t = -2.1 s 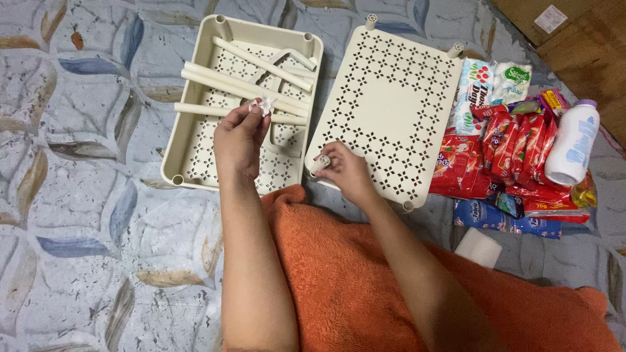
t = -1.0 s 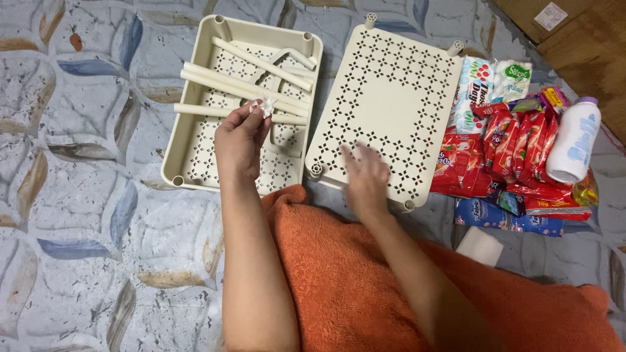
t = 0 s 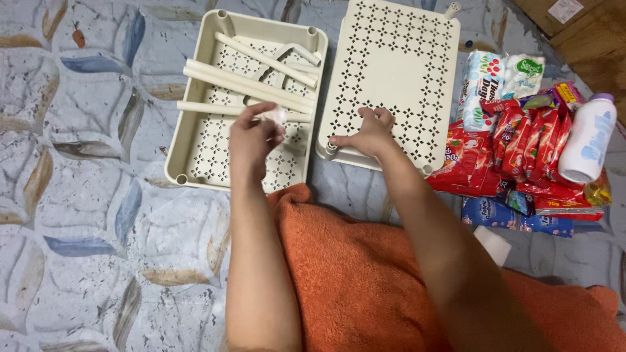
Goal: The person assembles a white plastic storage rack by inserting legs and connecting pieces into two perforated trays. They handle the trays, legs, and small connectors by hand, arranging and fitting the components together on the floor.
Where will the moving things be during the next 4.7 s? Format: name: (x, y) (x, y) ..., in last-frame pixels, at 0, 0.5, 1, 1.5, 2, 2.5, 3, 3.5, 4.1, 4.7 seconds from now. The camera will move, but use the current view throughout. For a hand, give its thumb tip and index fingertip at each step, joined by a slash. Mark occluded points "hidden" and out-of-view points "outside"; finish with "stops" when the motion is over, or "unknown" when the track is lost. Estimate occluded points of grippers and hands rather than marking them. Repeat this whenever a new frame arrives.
short cream plastic leg: hidden hidden hidden hidden hidden hidden hidden hidden (308, 64) (377, 95)
small white plastic cap: (276, 116) hidden hidden hidden hidden (235, 62) (229, 69) (232, 69) (248, 68) (368, 85)
left hand: (272, 124)/(277, 112) (321, 148)/(315, 148) (321, 151)/(307, 146) (317, 148)/(305, 144) (325, 134)/(313, 135) (232, 66)/(229, 59) (225, 71)/(226, 71) (229, 70)/(229, 77) (248, 72)/(243, 65) (369, 97)/(365, 93)
right hand: (329, 142)/(363, 112) (326, 146)/(358, 110) (326, 151)/(355, 112) (326, 153)/(354, 111) (325, 148)/(349, 110) (340, 122)/(354, 112) (314, 98)/(309, 98) (308, 88)/(309, 76) (303, 71)/(312, 57) (375, 108)/(385, 92)

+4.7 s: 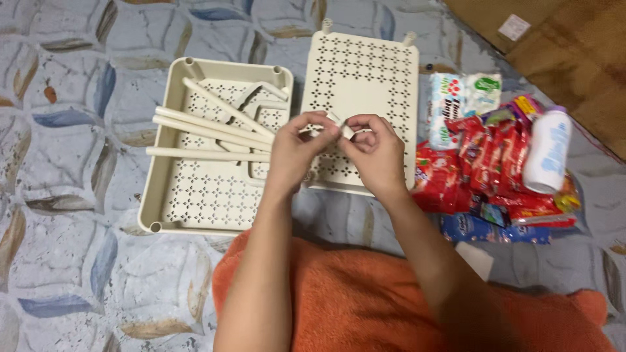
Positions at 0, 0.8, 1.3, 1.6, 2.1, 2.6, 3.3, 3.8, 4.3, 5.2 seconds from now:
short cream plastic leg: (341, 127) (396, 154) (413, 156) (423, 174) (439, 171) (442, 191) (445, 182) (410, 182) (408, 188) (400, 184)
small white plastic cap: (331, 119) (378, 157) (340, 122) (352, 127) (350, 128) (352, 130) (353, 130) (352, 129) (352, 128) hidden
left hand: (332, 130)/(329, 127) (383, 162)/(385, 143) (341, 125)/(345, 123) (350, 133)/(351, 131) (350, 135)/(350, 132) (351, 137)/(352, 134) (352, 138)/(352, 136) (352, 137)/(352, 134) (351, 136)/(351, 134) (368, 166)/(367, 167)
right hand: (341, 139)/(349, 124) (397, 164)/(398, 146) (417, 168)/(425, 147) (431, 178)/(428, 162) (441, 177)/(432, 162) (440, 188)/(443, 175) (445, 188)/(433, 169) (417, 183)/(419, 170) (413, 186)/(412, 172) (407, 175)/(413, 165)

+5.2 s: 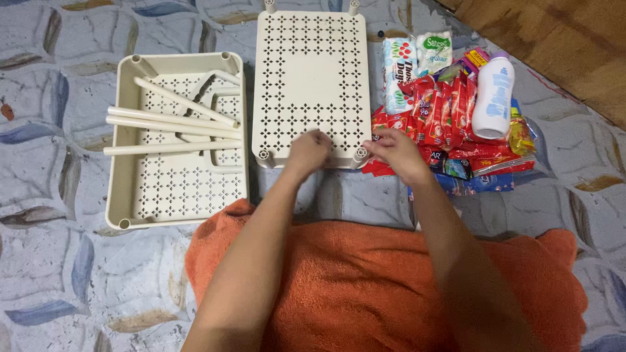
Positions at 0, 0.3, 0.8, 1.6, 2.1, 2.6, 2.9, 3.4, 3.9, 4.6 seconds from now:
cream perforated plastic tray: (312, 83) (318, 80) (318, 75) (315, 77) (313, 78) (313, 78) (311, 74) (311, 77) (295, 88) (284, 88)
short cream plastic leg: (361, 154) (357, 153) (355, 150) (355, 150) (350, 158) (347, 157) (346, 156) (351, 152) hidden hidden
left hand: (328, 140)/(329, 142) (341, 139)/(324, 148) (338, 145)/(324, 148) (342, 149)/(325, 151) (352, 153)/(325, 153) (351, 154)/(319, 148) (345, 153)/(316, 145) (325, 144)/(325, 134) (289, 142)/(289, 136) (231, 111)/(225, 108)
right hand: (367, 144)/(375, 134) (361, 148)/(361, 144) (378, 154)/(376, 135) (390, 153)/(391, 137) (356, 149)/(353, 148) (350, 153)/(350, 152) (350, 154)/(349, 152) (333, 156)/(340, 134) (324, 145)/(322, 138) (335, 138)/(340, 141)

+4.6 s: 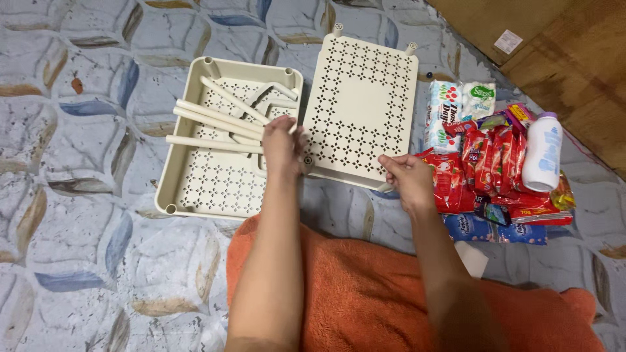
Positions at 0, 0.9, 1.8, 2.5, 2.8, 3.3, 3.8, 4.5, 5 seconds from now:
cream perforated plastic tray: (360, 108) (361, 109) (383, 86) (399, 71) (376, 69) (387, 82) (371, 102) (362, 113) (365, 111)
short cream plastic leg: (308, 159) hidden hidden (376, 159) (375, 151) (396, 168) hidden hidden hidden
short cream plastic leg: hidden (393, 184) (424, 143) (350, 62) (350, 62) (350, 62) hidden hidden hidden
left hand: (291, 119)/(285, 116) (318, 154)/(314, 153) (319, 145)/(323, 141) (364, 158)/(363, 153) (362, 149)/(363, 145) (296, 106)/(285, 102) (317, 146)/(312, 147) (308, 162)/(299, 158) (244, 142)/(244, 140)
right hand: (383, 159)/(386, 163) (407, 171)/(409, 167) (436, 132)/(436, 134) (413, 146)/(423, 130) (395, 131)/(402, 126) (408, 148)/(408, 143) (383, 180)/(378, 172) (372, 190)/(373, 183) (399, 171)/(398, 164)

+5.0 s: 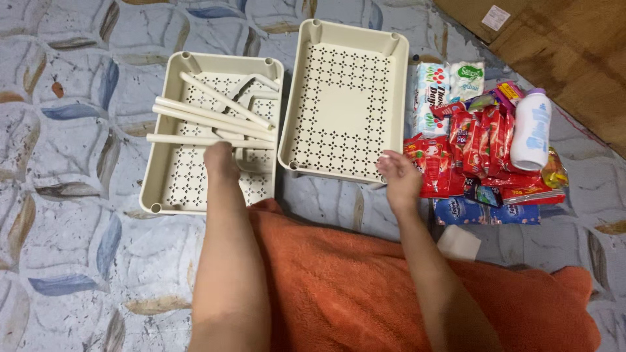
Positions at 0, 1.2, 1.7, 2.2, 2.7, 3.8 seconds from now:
long cream plastic tube: (209, 141) (194, 116) (246, 81) (272, 88) (267, 95) (275, 87)
left hand: (229, 142)/(230, 139) (232, 119)/(211, 124) (267, 108)/(256, 109) (290, 112)/(282, 109) (291, 109)/(281, 109) (287, 108)/(278, 105)
right hand: (385, 160)/(384, 153) (373, 166)/(372, 159) (373, 170)/(375, 165) (356, 90)/(359, 86) (329, 53)/(331, 50) (312, 57)/(317, 42)

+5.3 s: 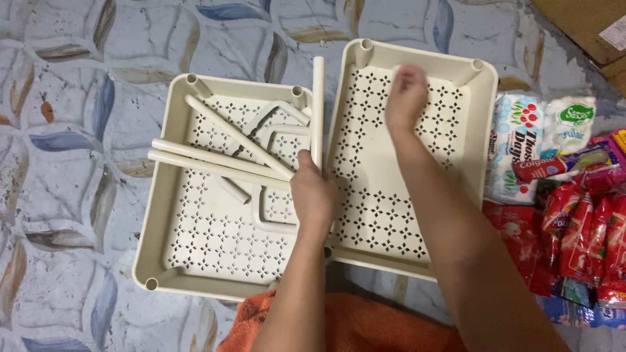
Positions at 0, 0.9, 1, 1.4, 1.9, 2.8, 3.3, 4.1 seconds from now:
right hand: (400, 71)/(402, 71) (356, 71)/(359, 73) (354, 76)/(361, 69) (350, 93)/(358, 65) (346, 97)/(354, 67) (349, 92)/(353, 76) (349, 96)/(355, 68) (350, 91)/(350, 63)

